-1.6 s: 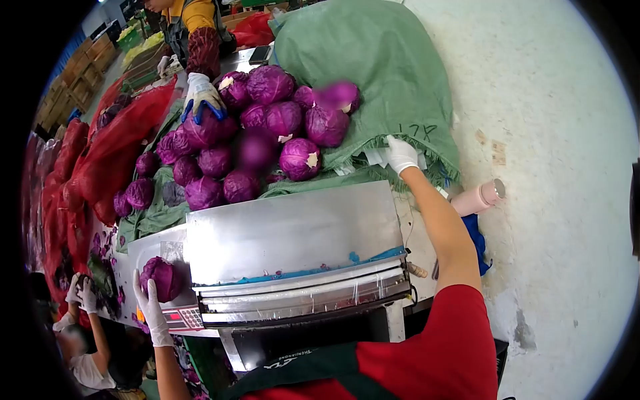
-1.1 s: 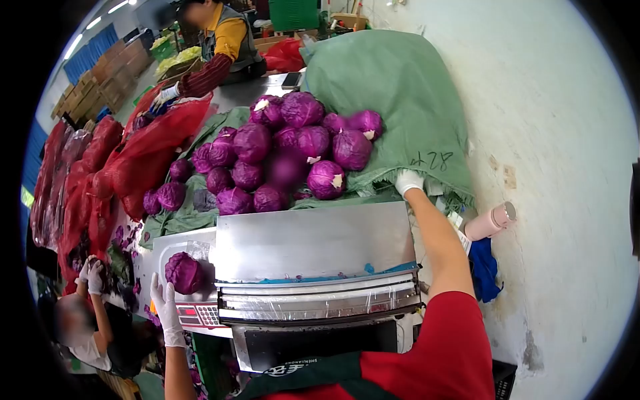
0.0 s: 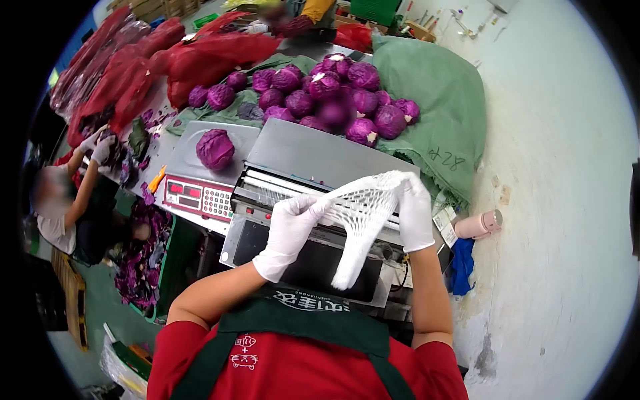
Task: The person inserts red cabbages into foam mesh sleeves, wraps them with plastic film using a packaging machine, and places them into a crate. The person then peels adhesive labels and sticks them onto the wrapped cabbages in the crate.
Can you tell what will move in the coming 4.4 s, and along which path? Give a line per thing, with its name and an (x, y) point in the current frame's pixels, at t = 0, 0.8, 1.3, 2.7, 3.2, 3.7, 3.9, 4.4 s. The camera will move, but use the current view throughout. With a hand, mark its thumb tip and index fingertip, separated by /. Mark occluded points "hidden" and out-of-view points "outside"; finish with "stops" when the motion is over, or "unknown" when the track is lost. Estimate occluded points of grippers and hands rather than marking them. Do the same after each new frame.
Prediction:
red cabbage: (215, 150) (215, 150) (221, 150) (307, 212) (332, 161) (335, 165) (345, 171) (346, 169)
white foam mesh sleeve: (364, 215) (249, 200) (223, 145) (299, 212) (330, 162) (335, 165) (345, 172) (346, 171)
left hand: (328, 201)/(328, 192) (209, 176)/(218, 178) (197, 151)/(205, 158) (293, 195)/(308, 190) (329, 130)/(337, 139) (329, 136)/(335, 141) (334, 141)/(339, 144) (269, 186)/(293, 186)
right hand: (388, 182)/(379, 183) (242, 172)/(242, 178) (230, 115)/(240, 128) (406, 267)/(404, 270) (461, 305)/(465, 309) (366, 176)/(373, 169) (368, 171)/(373, 166) (392, 227)/(385, 219)

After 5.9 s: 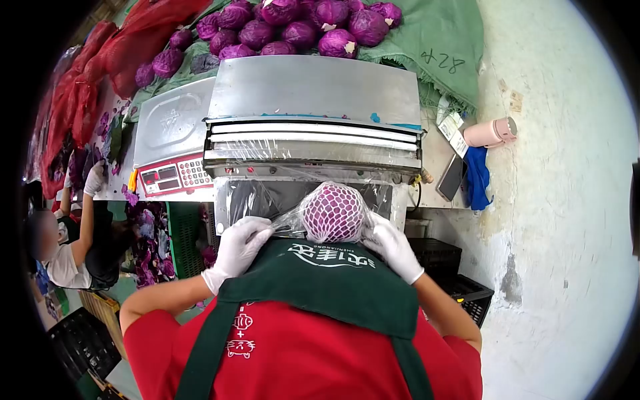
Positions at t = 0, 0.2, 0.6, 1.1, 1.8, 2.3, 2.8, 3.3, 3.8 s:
red cabbage: (333, 213) (332, 212) (328, 249) (300, 292) (396, 353) (398, 345) (392, 355) stops
white foam mesh sleeve: (333, 213) (332, 212) (328, 249) (300, 292) (396, 352) (398, 345) (392, 355) stops
clear plastic film: (318, 210) (325, 212) (327, 248) (292, 280) (392, 345) (396, 340) (392, 352) stops
long strip of green and white labels: hidden hidden hidden hidden hidden hidden hidden (316, 382) outside
left hand: (273, 233)/(272, 219) (262, 206)/(270, 222) (309, 252)/(309, 249) (350, 277)/(344, 267) (420, 369)/(433, 355) (402, 374)/(421, 370) (402, 390)/(407, 389) (356, 388)/(355, 384) outside/(365, 398)
right hand: (370, 230)/(361, 224) (384, 228)/(377, 235) (345, 243)/(340, 246) (320, 262)/(313, 268) (427, 384)/(427, 370) (405, 367)/(393, 359) outside (308, 391)/(306, 387) outside/(344, 399)

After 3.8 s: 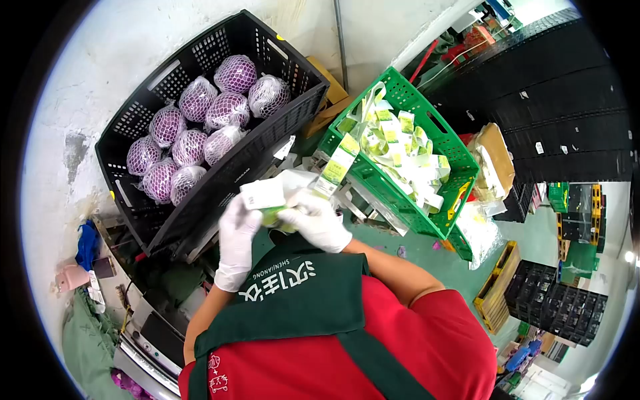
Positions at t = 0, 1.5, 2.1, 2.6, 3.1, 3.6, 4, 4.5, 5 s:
long strip of green and white labels: (285, 192) (212, 184) (138, 305) (147, 244) (156, 230) (156, 241) (155, 239) (148, 259) (157, 226)
green and white label: hidden (218, 176) (133, 152) (131, 162) stops
green and white label: hidden hidden hidden hidden (177, 215) (153, 184) (151, 178) stops
green and white label: hidden hidden hidden hidden hidden hidden (159, 228) (181, 187) hidden
left hand: (261, 213)/(257, 190) (199, 177)/(189, 173) (130, 307)/(126, 299) (147, 249)/(141, 240) (149, 228)/(153, 225) (154, 247)/(156, 239) (143, 231)/(149, 232) (149, 253)/(150, 249) (140, 210)/(144, 216)
right hand: (284, 213)/(288, 213) (197, 160)/(196, 160) (122, 151)/(125, 137) (127, 177)/(121, 165) (135, 208)/(138, 206) (130, 198)/(135, 186) (129, 219)/(134, 210) (163, 185)/(161, 164) (134, 198)/(138, 196)

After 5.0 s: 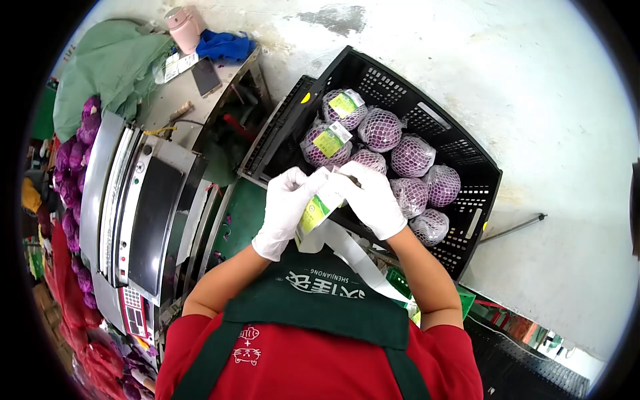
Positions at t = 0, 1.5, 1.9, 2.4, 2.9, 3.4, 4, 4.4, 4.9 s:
long strip of green and white labels: (315, 218) (322, 208) (337, 201) (350, 187) (366, 177) (352, 148) (361, 155) (364, 157) (377, 213)
green and white label: (320, 200) (386, 141) (386, 133) (386, 129) (391, 120) (392, 126) (389, 132) stops
left hand: (322, 185)/(315, 188) (325, 206)/(328, 200) (339, 200)/(343, 200) (367, 169)/(366, 162) (383, 155)/(380, 157) (360, 109)/(368, 114) (364, 113)/(371, 116) (366, 120)/(372, 120) (393, 200)/(389, 164)
right hand: (336, 177)/(337, 177) (391, 141)/(398, 145) (392, 135)/(391, 142) (397, 131)/(395, 136) (400, 122)/(398, 123) (404, 128)/(401, 132) (397, 143)/(407, 144) (397, 135)/(391, 139) (412, 183)/(413, 181)

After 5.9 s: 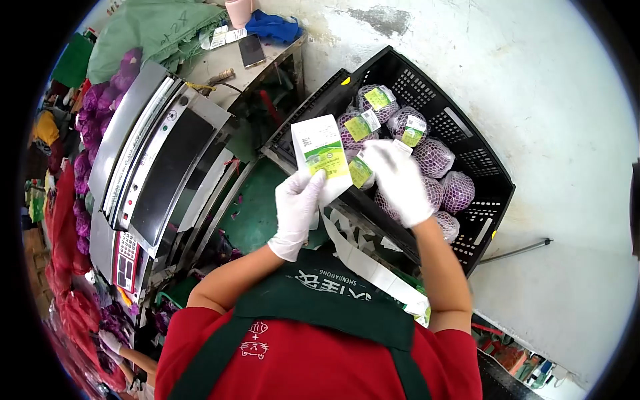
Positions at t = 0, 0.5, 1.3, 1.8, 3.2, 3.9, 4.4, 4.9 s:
long strip of green and white labels: (325, 170) (362, 207) (367, 239) (284, 214) (371, 283) (416, 323) (429, 325) (425, 321)
green and white label: hidden hidden (378, 225) (452, 203) (406, 203) stops
green and white label: hidden hidden hidden hidden (370, 274) (412, 314) (432, 309) (447, 331)
left hand: (322, 180)/(323, 174) (303, 174)/(321, 157) (392, 210)/(385, 213) (279, 171)/(287, 164) (377, 256)/(379, 256) (429, 302)/(431, 298) (442, 313)/(436, 304) (438, 323)/(436, 306)
right hand: (367, 154)/(371, 144) (358, 198)/(346, 186) (401, 218)/(399, 221) (465, 198)/(464, 203) (394, 283)/(391, 282) (431, 326)/(423, 323) (443, 328)/(435, 323) (459, 337)/(456, 336)

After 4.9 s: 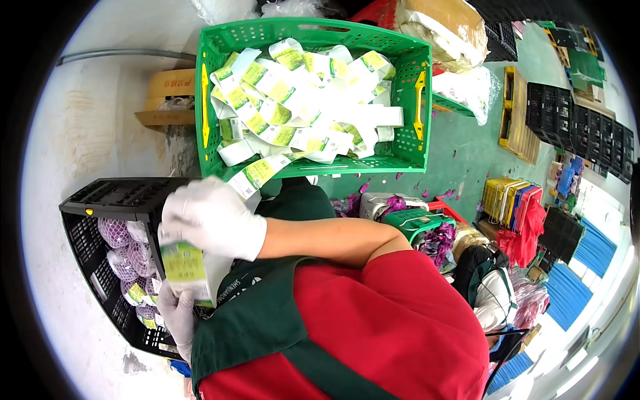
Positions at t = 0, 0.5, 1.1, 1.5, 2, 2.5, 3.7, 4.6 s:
long strip of green and white labels: (205, 282) (211, 284) (189, 327) (190, 355) (182, 354) (163, 342) (177, 342) (174, 345)
green and white label: (183, 260) (167, 244) (128, 255) (105, 269) (121, 274) hidden (118, 270) (118, 270)
green and white label: hidden hidden hidden hidden hidden (133, 324) (106, 239) (106, 239)
green and white label: hidden hidden hidden hidden hidden hidden (181, 309) (136, 265)
left hand: (189, 290)/(183, 272) (195, 303)/(190, 289) (178, 343)/(176, 337) (185, 365)/(183, 359) (174, 358)/(172, 354) (170, 343)/(171, 331) (168, 337)/(167, 332) (166, 348)/(160, 339)
right hand: (170, 229)/(175, 223) (164, 227)/(167, 217) (99, 271)/(101, 267) (96, 290)/(94, 278) (119, 293)/(110, 286) (117, 331)/(115, 318) (156, 338)/(156, 336) (150, 334)/(151, 332)

